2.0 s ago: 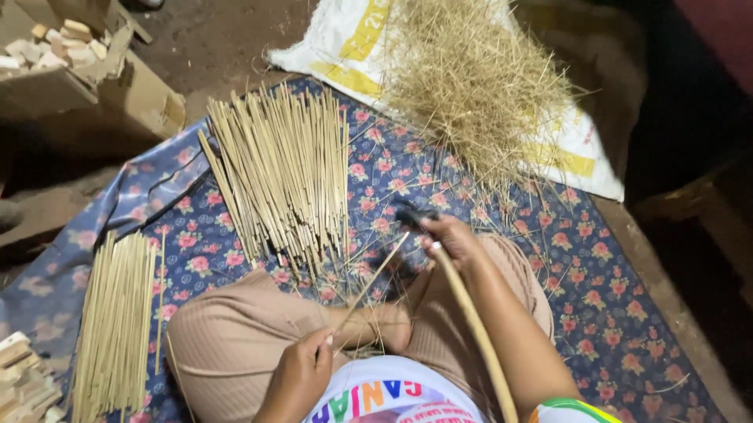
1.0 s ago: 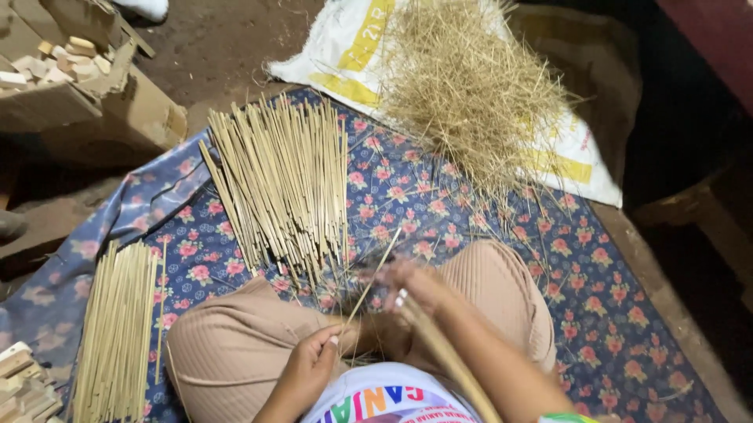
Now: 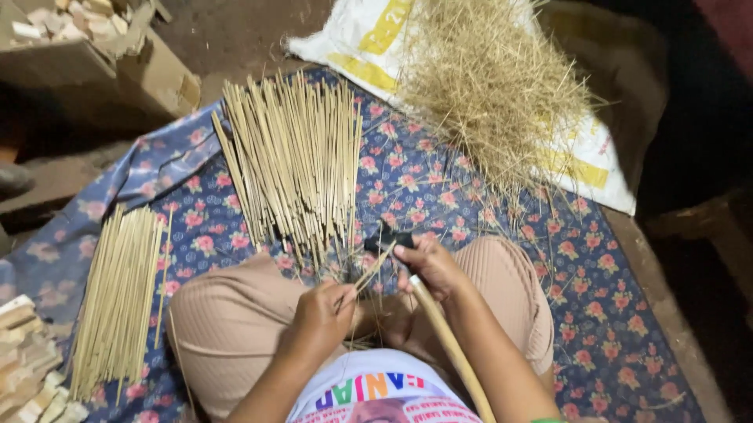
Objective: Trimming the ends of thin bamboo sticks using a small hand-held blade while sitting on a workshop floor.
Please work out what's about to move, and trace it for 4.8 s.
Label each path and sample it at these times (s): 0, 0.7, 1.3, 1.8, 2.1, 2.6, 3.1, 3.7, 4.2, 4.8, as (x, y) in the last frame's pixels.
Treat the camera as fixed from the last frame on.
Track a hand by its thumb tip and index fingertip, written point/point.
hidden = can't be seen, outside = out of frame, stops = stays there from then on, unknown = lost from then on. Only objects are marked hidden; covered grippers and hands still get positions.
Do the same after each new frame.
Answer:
long wooden-handled knife: (445, 333) (479, 313) (415, 350) (419, 346) (467, 313) (426, 330) (445, 316) (408, 342) (454, 310) (437, 305)
thin bamboo stick: (351, 291) (334, 278) (386, 240) (389, 250) (365, 273) (380, 238) (346, 277) (362, 244) (333, 297) (267, 312)
left hand: (348, 299)/(354, 297) (306, 281)/(310, 271) (340, 305)/(347, 302) (336, 309)/(342, 299) (312, 326)/(317, 318) (325, 296)/(332, 283) (290, 332)/(294, 321) (321, 295)/(323, 288) (275, 351)/(278, 347) (248, 359)/(247, 354)
right hand: (397, 249)/(394, 251) (468, 210)/(443, 214) (358, 286)/(365, 260) (367, 283)/(364, 280) (424, 227)/(424, 218) (370, 257)/(374, 258) (395, 238)/(395, 243) (347, 272)/(345, 273) (414, 228)/(415, 230) (402, 232)/(396, 237)

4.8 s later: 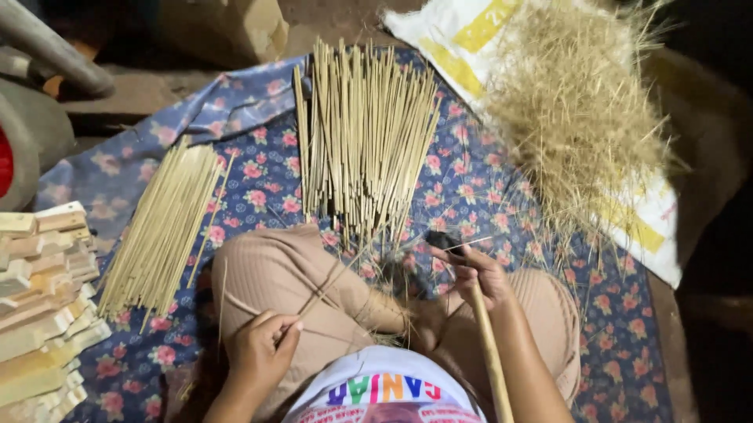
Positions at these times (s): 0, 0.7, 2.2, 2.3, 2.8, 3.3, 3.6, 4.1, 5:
long wooden-handled knife: (486, 334) (419, 290) (303, 231) (312, 232) (422, 302) (483, 344) (498, 352) (487, 360) (330, 269)
thin bamboo stick: (324, 289) (263, 274) hidden hidden hidden hidden hidden hidden hidden
left hand: (296, 329)/(296, 324) (246, 324)/(246, 317) (191, 276)/(157, 261) (195, 279)/(163, 265) (225, 302)/(230, 305) (211, 290)/(199, 290) (206, 328)/(202, 335) (214, 325)/(214, 334) (218, 299)/(210, 297)
right hand: (470, 249)/(461, 253) (372, 219)/(363, 213) (226, 180)/(231, 178) (244, 178)/(248, 178) (388, 247)/(390, 249) (460, 277)/(447, 279) (476, 281)/(478, 281) (456, 281)/(458, 278) (264, 211)/(266, 209)

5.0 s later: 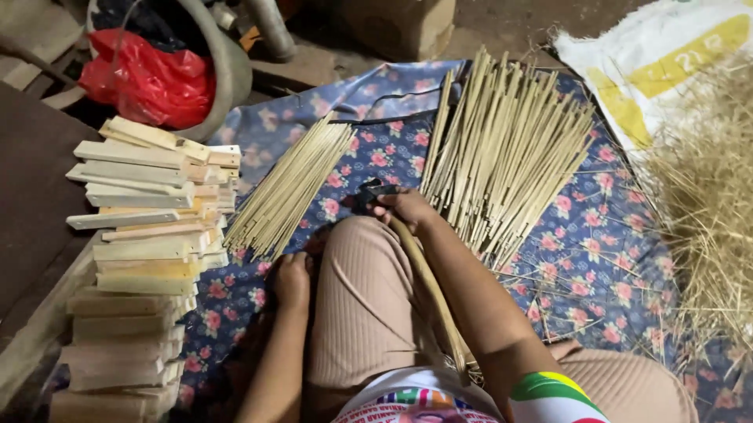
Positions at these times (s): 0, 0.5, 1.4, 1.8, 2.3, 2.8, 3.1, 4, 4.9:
long wooden-handled knife: (424, 274) (492, 317) (643, 422) (674, 418) (687, 369) (695, 397) (665, 419) outside outside
thin bamboo stick: hidden hidden hidden hidden hidden hidden (536, 183) (586, 325) (601, 332)
handful of bamboo shavings: hidden (374, 198) (557, 342) (578, 255) (683, 212) hidden hidden hidden hidden
left hand: (311, 262)/(305, 257) (371, 211)/(363, 212) (563, 367)/(544, 357) (573, 274)/(560, 280) (688, 230)/(692, 219) (539, 230)/(532, 205) (502, 217)/(500, 210) (507, 347)/(507, 339) (515, 347)/(518, 343)
right hand: (381, 198)/(383, 196) (444, 244)/(445, 243) (635, 316)/(628, 312) (668, 309)/(661, 306) (687, 307)/(685, 306) (673, 310)/(676, 310) (639, 320)/(643, 320) (538, 350)/(535, 341) (551, 353)/(546, 346)

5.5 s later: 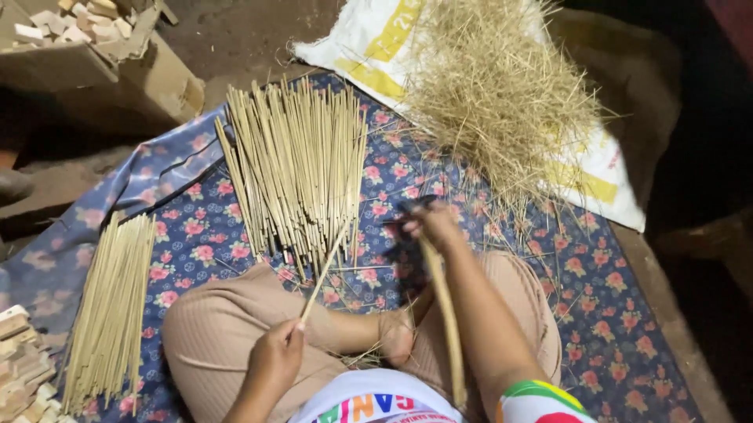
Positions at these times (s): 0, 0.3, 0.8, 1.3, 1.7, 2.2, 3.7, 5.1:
long wooden-handled knife: (444, 296) (406, 295) (392, 302) (392, 302) (392, 302) (407, 295) (419, 368) (513, 313)
thin bamboo stick: (322, 277) (333, 246) hidden hidden hidden (335, 245) (383, 250) (363, 280)
left hand: (300, 333)/(304, 329) (324, 297)/(328, 296) (315, 208)/(323, 213) (333, 222)/(333, 249) (348, 217)/(362, 221) (322, 294)/(321, 292) (332, 315)/(335, 309) (315, 334)/(317, 327)
right hand: (417, 208)/(416, 207) (365, 227)/(372, 226) (342, 281)/(327, 256) (339, 303)/(325, 293) (370, 233)/(368, 255) (363, 243)/(381, 242) (357, 296)/(357, 294) (494, 202)/(487, 206)

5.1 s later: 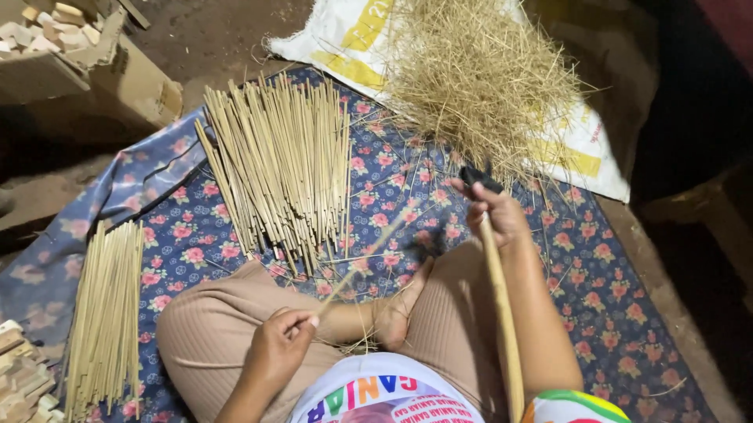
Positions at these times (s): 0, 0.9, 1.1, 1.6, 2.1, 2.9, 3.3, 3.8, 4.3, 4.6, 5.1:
long wooden-handled knife: (499, 288) (464, 301) (413, 340) (454, 303) (461, 295) (428, 330) (472, 295) (499, 278) (473, 288) (411, 338) (406, 335)
thin bamboo stick: (355, 270) (372, 261) (376, 251) (373, 263) (375, 251) (380, 244) (379, 250) (367, 256) (371, 256) (372, 248) (373, 245)
left hand: (312, 326)/(314, 319) (324, 324)/(324, 315) (330, 310)/(331, 304) (323, 319)/(326, 309) (322, 318)/(327, 311) (329, 304)/(330, 304) (327, 305)/(325, 308) (309, 318)/(306, 320) (314, 316)/(310, 316) (325, 303)/(323, 300) (324, 301)/(324, 296)
right hand: (477, 184)/(472, 189) (432, 224)/(427, 215) (359, 286)/(367, 280) (415, 227)/(409, 225) (412, 216)/(407, 220) (382, 271)/(383, 274) (435, 198)/(435, 202) (476, 178)/(466, 182) (435, 195)/(433, 200) (350, 278)/(356, 285) (346, 282)/(342, 286)

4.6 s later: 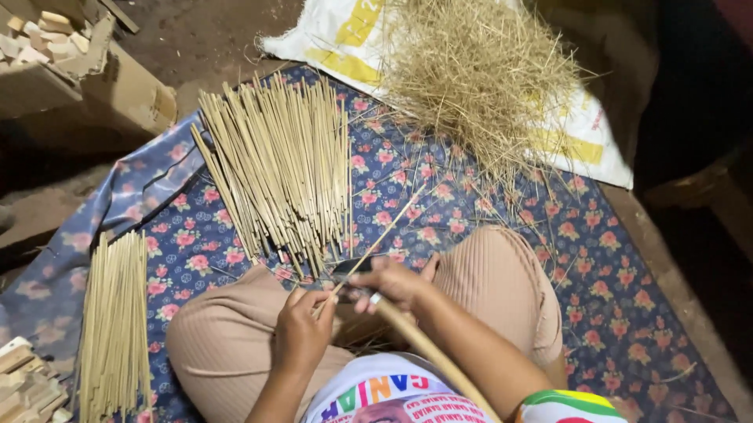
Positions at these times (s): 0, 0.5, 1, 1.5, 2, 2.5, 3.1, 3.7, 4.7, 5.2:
long wooden-handled knife: (416, 337) (410, 335) (405, 341) (425, 326) (472, 298) (443, 324) (439, 330) (443, 335) (461, 319) (461, 313)
thin bamboo stick: (374, 247) (375, 244) (374, 250) (333, 288) (300, 330) (303, 341) (304, 341) (191, 272) (363, 277) (365, 282)
left hand: (329, 304)/(327, 301) (328, 302)/(327, 297) (322, 306)/(323, 299) (324, 309)/(322, 286) (320, 314)/(323, 310) (330, 313)/(330, 312) (328, 319)/(326, 319) (224, 331)/(224, 326) (323, 337)/(325, 329) (330, 339)/(334, 334)
right hand: (353, 278)/(359, 284) (349, 282)/(346, 286) (348, 289)/(352, 292) (368, 251)/(371, 265) (443, 209)/(439, 204) (389, 248)/(382, 246) (379, 258)/(373, 256) (398, 257)/(384, 259) (405, 230)/(401, 227) (408, 227)/(403, 227)

